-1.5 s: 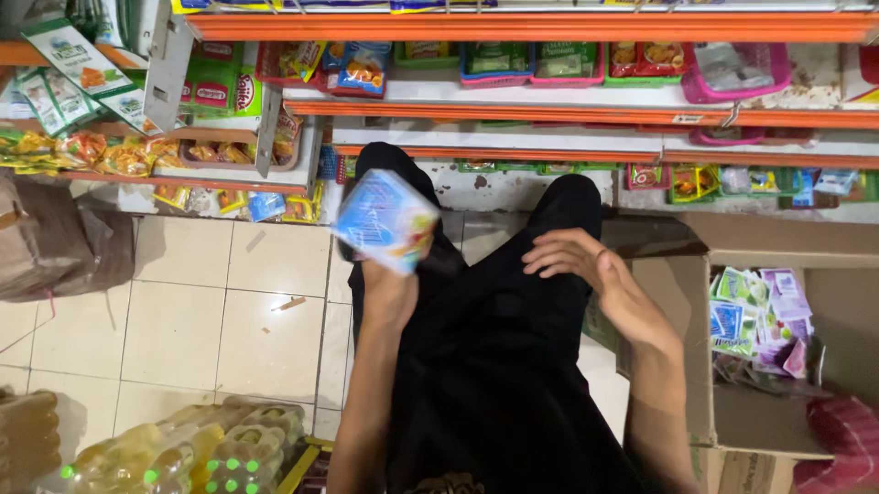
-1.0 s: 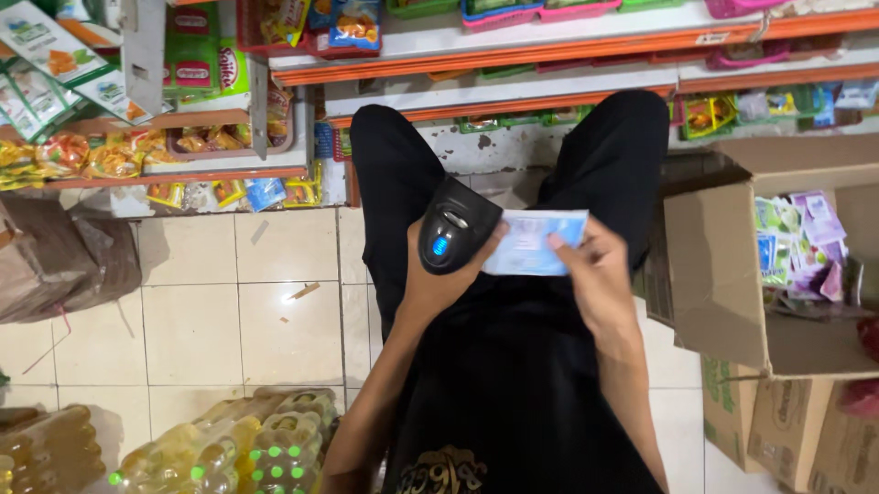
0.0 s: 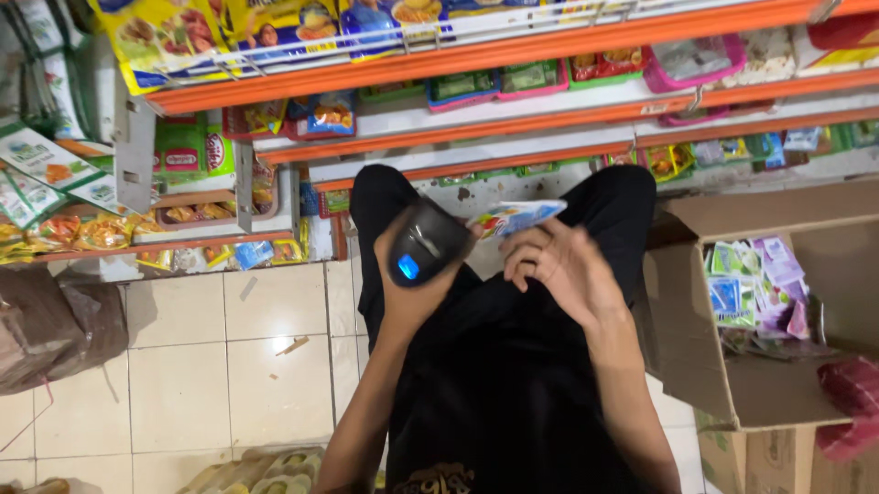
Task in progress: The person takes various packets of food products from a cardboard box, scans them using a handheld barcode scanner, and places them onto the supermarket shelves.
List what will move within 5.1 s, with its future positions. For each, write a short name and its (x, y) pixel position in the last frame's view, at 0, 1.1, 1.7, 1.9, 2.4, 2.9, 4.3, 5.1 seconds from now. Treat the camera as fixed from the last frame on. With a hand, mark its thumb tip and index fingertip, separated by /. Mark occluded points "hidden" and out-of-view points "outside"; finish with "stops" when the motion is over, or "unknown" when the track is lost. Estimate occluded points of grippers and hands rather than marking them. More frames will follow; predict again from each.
black handheld barcode scanner: (424, 244) outside (457, 107) (646, 202) (791, 322) (773, 303) (399, 193) (476, 202)
blue Nutrijell packet: (724, 294) (724, 294) (724, 294) (724, 294) (724, 294) (709, 277) (450, 193) (569, 233)
left hand: (472, 238)/(436, 212) outside (454, 102)/(458, 40) (617, 195)/(651, 170) (761, 293)/(825, 306) (753, 280)/(788, 283) (412, 209)/(393, 189) (531, 229)/(513, 217)
right hand: (571, 225)/(519, 231) outside (599, 65)/(620, 3) (760, 199)/(768, 197) (783, 306)/(800, 305) (697, 288)/(702, 288) (615, 273)/(707, 214) (605, 248)/(588, 228)

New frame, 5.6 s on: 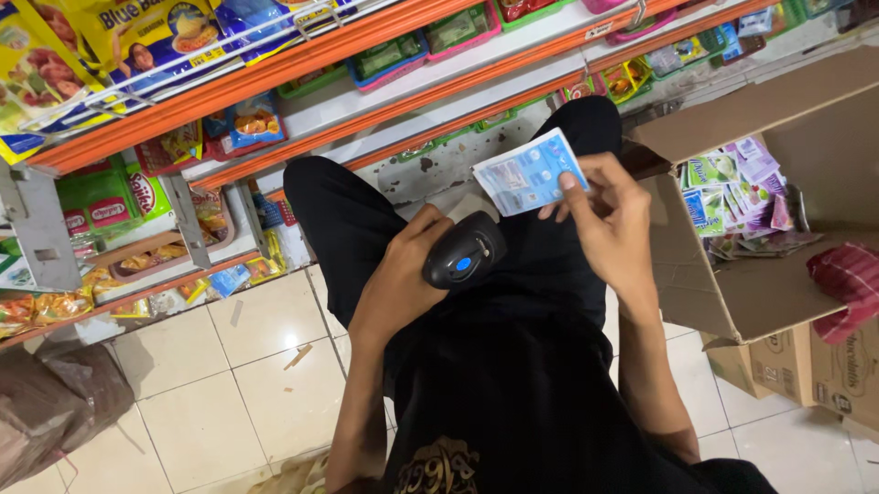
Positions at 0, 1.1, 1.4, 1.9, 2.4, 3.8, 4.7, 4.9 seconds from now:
black handheld barcode scanner: (463, 252) (75, 30) outside outside (598, 126) (802, 230) (574, 283) (542, 274)
blue Nutrijell packet: (530, 173) outside hidden outside hidden hidden hidden hidden
blue Nutrijell packet: (695, 207) hidden hidden hidden hidden hidden (706, 238) (659, 223)
left hand: (460, 265)/(462, 237) (88, 63)/outside outside outside (569, 103)/(621, 67) (781, 204)/(819, 197) (558, 284)/(578, 256) (534, 282)/(546, 253)
right hand: (563, 173)/(559, 175) outside unknown

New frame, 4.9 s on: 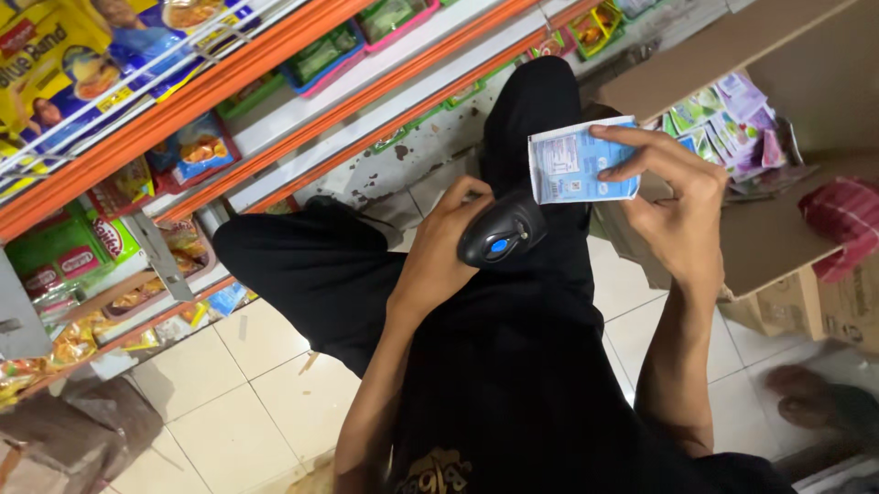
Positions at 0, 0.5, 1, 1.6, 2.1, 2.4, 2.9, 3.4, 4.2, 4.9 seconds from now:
black handheld barcode scanner: (501, 231) (475, 225) (484, 146) (512, 98) (472, 103) (496, 89) (373, 149) outside outside (350, 112)
blue Nutrijell packet: (584, 161) (560, 202) (568, 182) (581, 149) (535, 199) (556, 122) (499, 154) outside outside outside
left hand: (497, 239)/(500, 211) (515, 230)/(503, 198) (520, 170)/(505, 160) (560, 147)/(542, 126) (544, 151)/(536, 140) (536, 120)/(518, 106) (448, 169)/(418, 163) (1, 207)/outside outside (343, 124)/(301, 55)
right hand: (617, 188)/(612, 175) (577, 191)/(584, 179) (704, 193)/(673, 171) (640, 195)/(667, 201) (637, 191)/(671, 193) (661, 178)/(683, 174) (531, 159)/(536, 132) outside outside (528, 68)/outside

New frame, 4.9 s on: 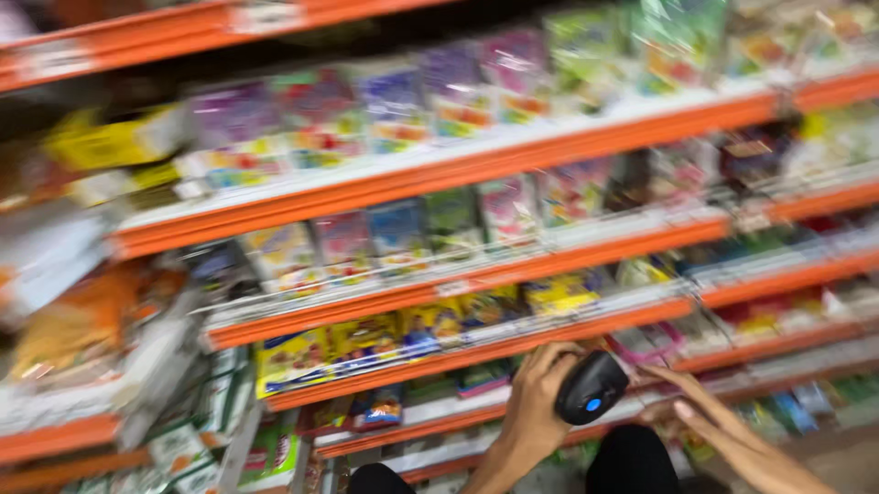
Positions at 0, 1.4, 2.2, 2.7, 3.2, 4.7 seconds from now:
black handheld barcode scanner: (591, 388) outside outside outside outside (544, 488)
blue Nutrijell packet: hidden hidden (756, 477) (663, 478) (657, 467) outside
left hand: (579, 395)/(582, 360) outside outside outside outside outside/(523, 470)
right hand: (677, 397)/(648, 359) outside outside outside outside/(687, 486) (681, 446)/(656, 465)

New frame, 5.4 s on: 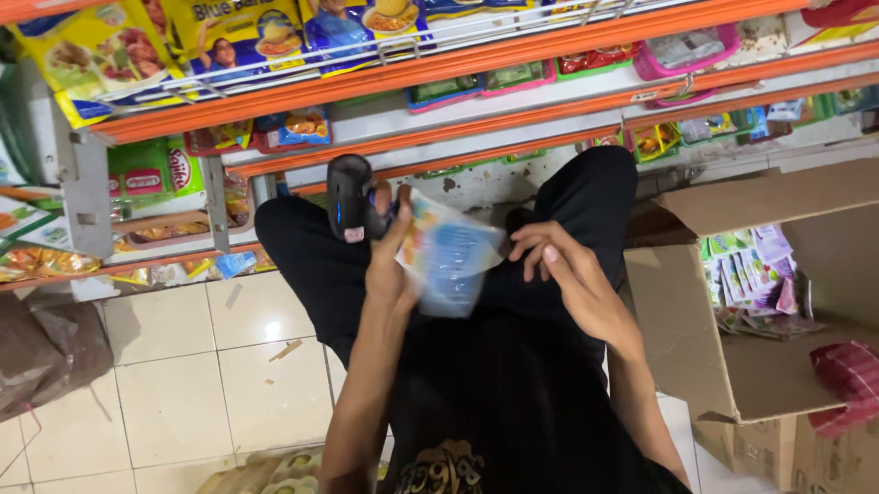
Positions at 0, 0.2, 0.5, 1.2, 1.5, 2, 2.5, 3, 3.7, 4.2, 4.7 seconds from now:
black handheld barcode scanner: (352, 198) (422, 208) (395, 215) outside outside outside outside (524, 153) (749, 314) (721, 276) (719, 280)
blue Nutrijell packet: (448, 252) (474, 207) (459, 232) outside outside outside outside outside hidden hidden hidden
left hand: (421, 219)/(404, 210) (429, 214)/(408, 197) (449, 221)/(434, 219) outside outside outside outside (521, 157)/(532, 101) (719, 306)/(763, 301) (715, 288)/(739, 269) (717, 289)/(737, 270)
right hand: (547, 244)/(516, 239) (534, 244)/(502, 240) (492, 249)/(481, 223) outside unknown

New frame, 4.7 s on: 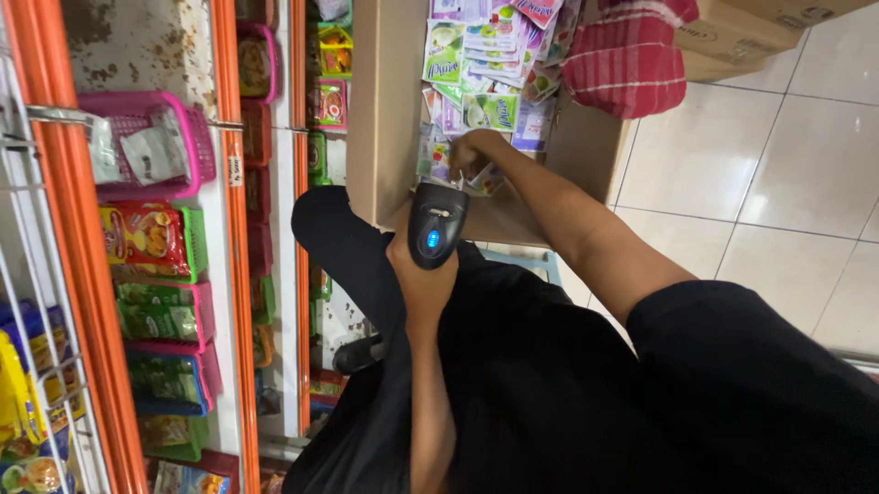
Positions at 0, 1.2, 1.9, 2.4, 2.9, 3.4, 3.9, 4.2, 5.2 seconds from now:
black handheld barcode scanner: (435, 225) (306, 368) (305, 486) outside (327, 473) outside outside outside outside
yellow Nutrijell packet: (482, 178) hidden outside hidden hidden hidden hidden hidden outside
left hand: (445, 228)/(429, 206) (363, 354)/(343, 353) (334, 471)/(312, 475) outside (345, 475)/(312, 478) outside outside outside outside
right hand: (461, 184)/(457, 174) (407, 359)/(379, 327) (363, 443)/(306, 444) (351, 400)/(336, 388) (329, 361)/(322, 360) (307, 384)/(268, 352) (306, 417)/(321, 418) outside outside

